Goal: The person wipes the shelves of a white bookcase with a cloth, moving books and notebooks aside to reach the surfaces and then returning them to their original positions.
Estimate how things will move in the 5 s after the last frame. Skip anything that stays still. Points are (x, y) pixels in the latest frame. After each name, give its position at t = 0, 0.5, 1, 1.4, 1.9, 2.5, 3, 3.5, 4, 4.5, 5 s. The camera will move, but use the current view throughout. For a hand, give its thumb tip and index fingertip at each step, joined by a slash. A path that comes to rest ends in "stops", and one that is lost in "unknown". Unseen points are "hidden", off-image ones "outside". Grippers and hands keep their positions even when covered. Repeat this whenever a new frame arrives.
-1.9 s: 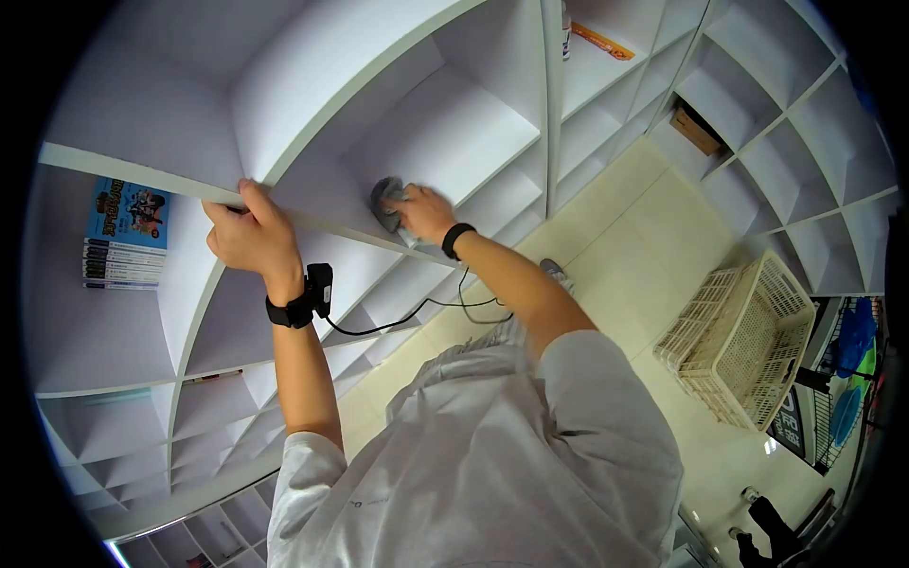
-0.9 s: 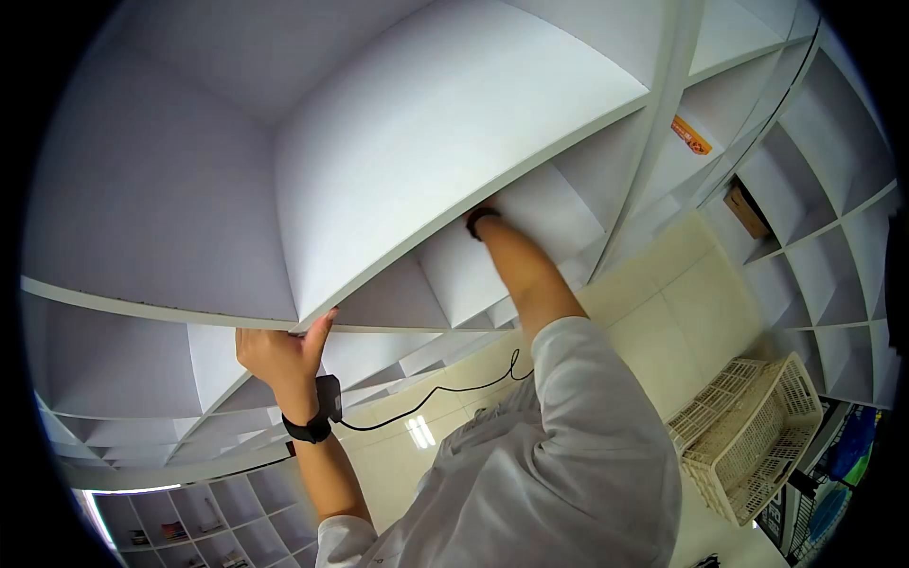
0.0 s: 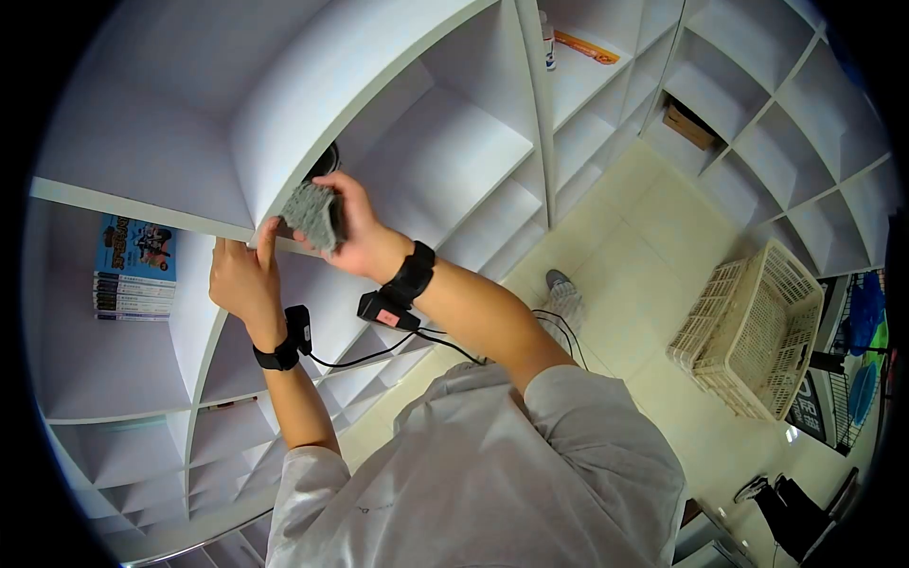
gray cleaning cloth: (313, 214) (343, 224) (365, 232) (378, 236) (417, 274) (469, 277) (441, 261) (480, 184) (419, 210) (382, 227) (400, 247)
left hand: (277, 213)/(245, 232) (279, 209)/(243, 236) (272, 217)/(217, 221) (268, 213)/(214, 222) (256, 265)/(226, 259) (414, 279)/(385, 272) (402, 268)/(387, 270) stops
right hand: (322, 169)/(296, 186) (435, 3)/(410, 3) (279, 134)/(272, 143) (372, 233)/(368, 232) (415, 277)/(413, 249) (488, 283)/(468, 265) (452, 271)/(443, 257) (489, 192)/(486, 177) (422, 215)/(421, 203) (377, 213)/(370, 211) (402, 237)/(397, 237)

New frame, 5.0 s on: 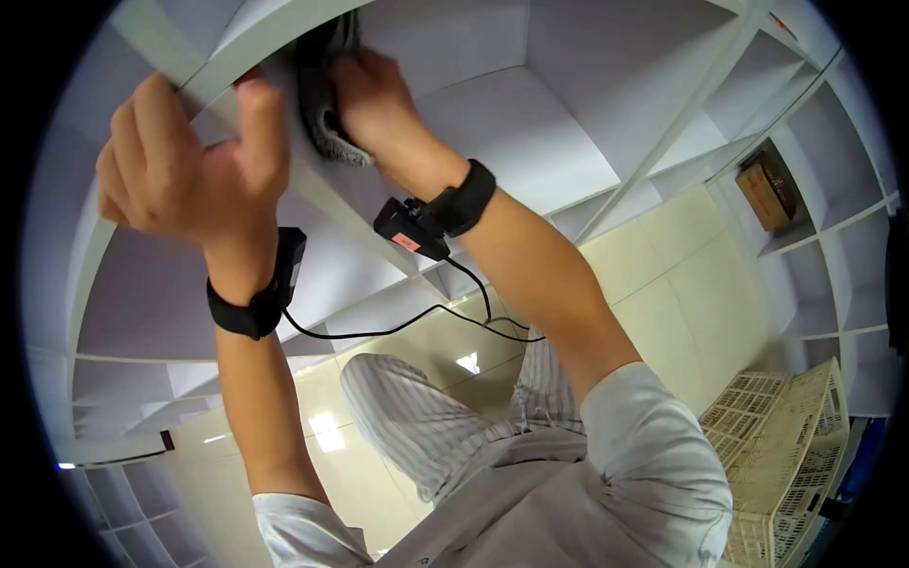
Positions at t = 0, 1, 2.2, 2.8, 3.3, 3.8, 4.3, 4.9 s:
gray cleaning cloth: (322, 94) (576, 151) (494, 35) (478, 33) (426, 29) (421, 41) (407, 223) (511, 234)
left hand: (251, 73)/(196, 84) (247, 85)/(200, 76) (229, 79)/(183, 77) (260, 49)/(196, 60) (253, 49)/(196, 55) (256, 56)/(182, 78) (261, 117)/(185, 117) (413, 236)/(401, 238)
right hand: (340, 57)/(331, 71) (597, 160)/(593, 149) outside (349, 9)/outside (408, 35)/outside (384, 104)/(391, 24) (446, 238)/(409, 208) (512, 245)/(511, 231)

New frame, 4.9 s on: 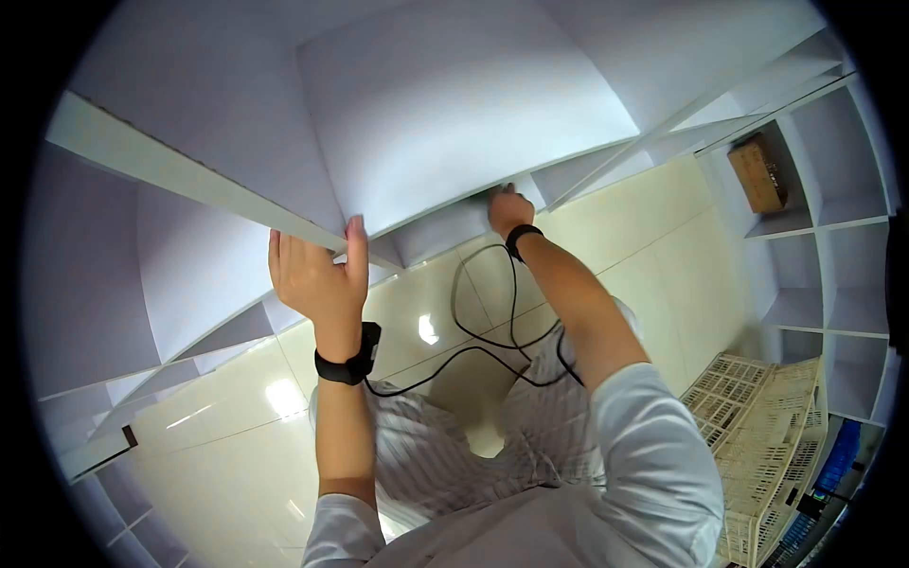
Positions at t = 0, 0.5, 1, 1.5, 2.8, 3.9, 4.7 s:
gray cleaning cloth: (484, 197) (444, 213) hidden hidden (444, 224) hidden (430, 191)
left hand: (354, 214)/(334, 220) (347, 219)/(338, 223) (335, 221)/(318, 225) (344, 217)/(328, 218) (349, 222)/(329, 229) (327, 231)/(315, 233) (318, 200)/(304, 210)
right hand: (485, 211)/(484, 193) (448, 223)/(448, 202) (469, 156)/(480, 142) (397, 227)/(392, 210) (455, 220)/(440, 201) (518, 112)/(533, 102) (436, 201)/(449, 190)

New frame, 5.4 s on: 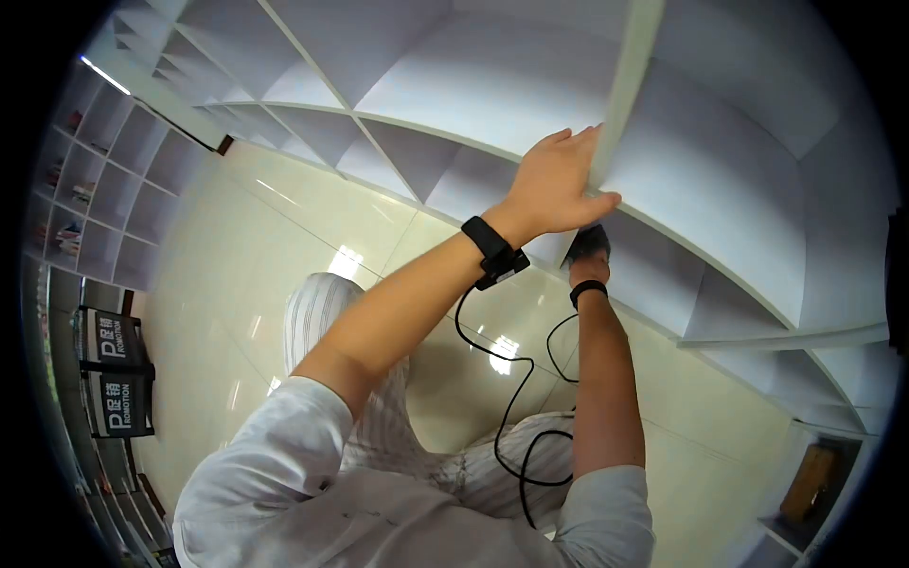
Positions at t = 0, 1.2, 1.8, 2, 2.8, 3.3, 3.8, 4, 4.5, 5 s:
gray cleaning cloth: (588, 243) (476, 214) hidden hidden (569, 249) (548, 252) (531, 254) (525, 255) (427, 193) hidden
left hand: (608, 188)/(605, 147) (392, 97)/(374, 105) (380, 100)/(371, 107) (380, 99)/(371, 107) (381, 102)/(369, 106) (376, 101)/(364, 107) (376, 98)/(361, 108) (376, 99)/(360, 110) (377, 100)/(364, 102) (378, 103)/(366, 104)
right hand: (574, 254)/(582, 246) (483, 221)/(491, 209) (564, 219)/(577, 214) (585, 231)/(597, 227) (568, 272)/(593, 255) (604, 195)/(627, 196) (586, 213)/(604, 213) (529, 247)/(548, 243) (439, 169)/(435, 169) (473, 139)/(474, 140)

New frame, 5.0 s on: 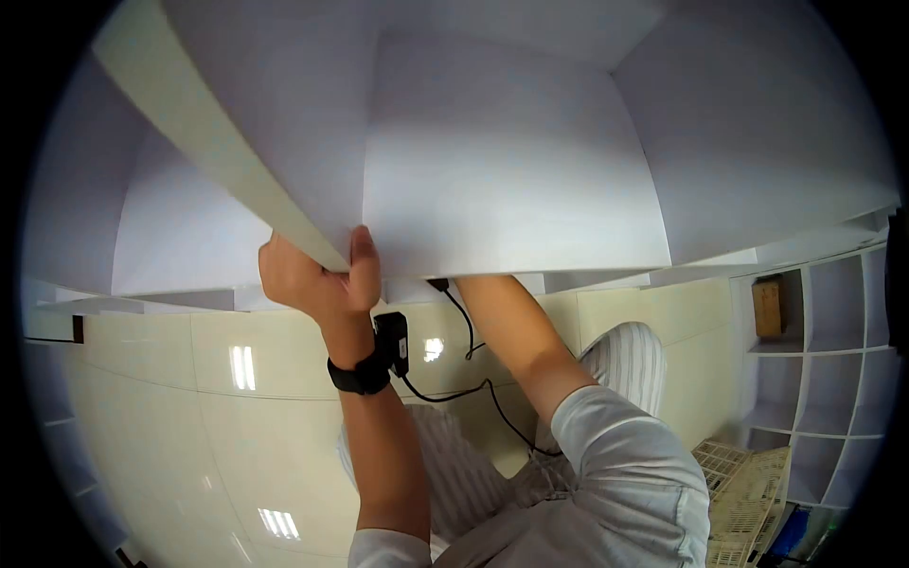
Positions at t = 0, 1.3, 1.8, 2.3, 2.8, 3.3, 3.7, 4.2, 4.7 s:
gray cleaning cloth: hidden (506, 196) (607, 178) (583, 81) (400, 28) outside outside outside (821, 84)
left hand: (360, 229)/(340, 237) (376, 219)/(361, 211) (361, 224)/(348, 224) (344, 240)/(333, 249) (347, 249)/(333, 253) (352, 250)/(335, 260) (354, 252)/(342, 257) (351, 249)/(336, 224) (344, 251)/(319, 190)
right hand: (404, 198)/(398, 197) (500, 257)/(509, 203) (617, 222)/(624, 203) (572, 86)/(570, 78) (438, 44)/(427, 30) outside outside unknown

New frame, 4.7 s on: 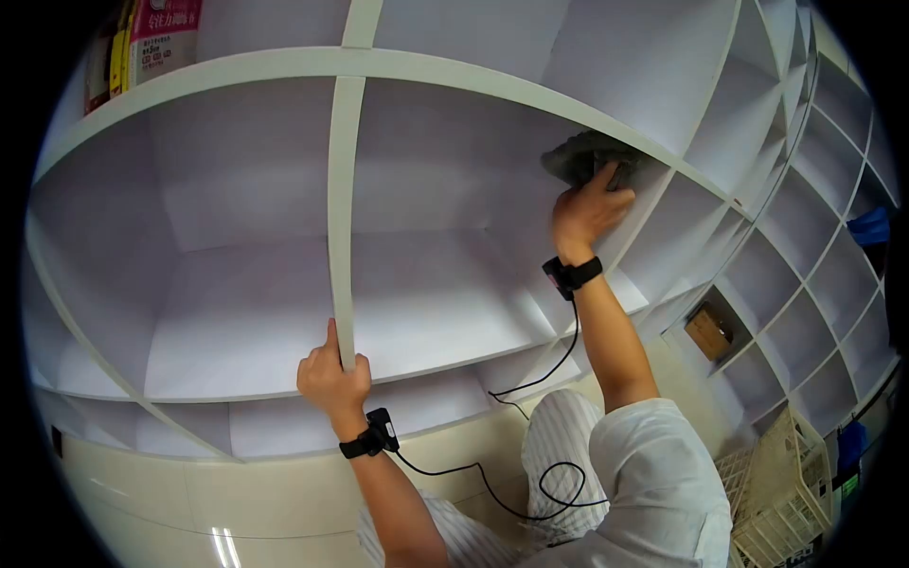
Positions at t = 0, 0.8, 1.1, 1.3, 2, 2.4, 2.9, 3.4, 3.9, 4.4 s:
gray cleaning cloth: (589, 159) (551, 160) (529, 119) (494, 193) (343, 232) (361, 124) (372, 168) (382, 279) (340, 289) (324, 284)
left hand: (348, 356)/(334, 319) (348, 357)/(333, 317) (348, 358)/(332, 319) (349, 359)/(332, 319) (347, 360)/(339, 342) (356, 351)/(341, 339) (337, 345)/(332, 321) (356, 335)/(344, 298) (338, 353)/(309, 303) (267, 291)/(270, 279)
right hand: (584, 187)/(619, 156) (561, 175)/(565, 168) (533, 143)/(536, 130) (498, 190)/(501, 183) (341, 237)/(347, 237) (356, 136)/(352, 149) (368, 196)/(368, 187) (371, 310)/(371, 303) (356, 321)/(357, 300) (376, 291)/(395, 259)

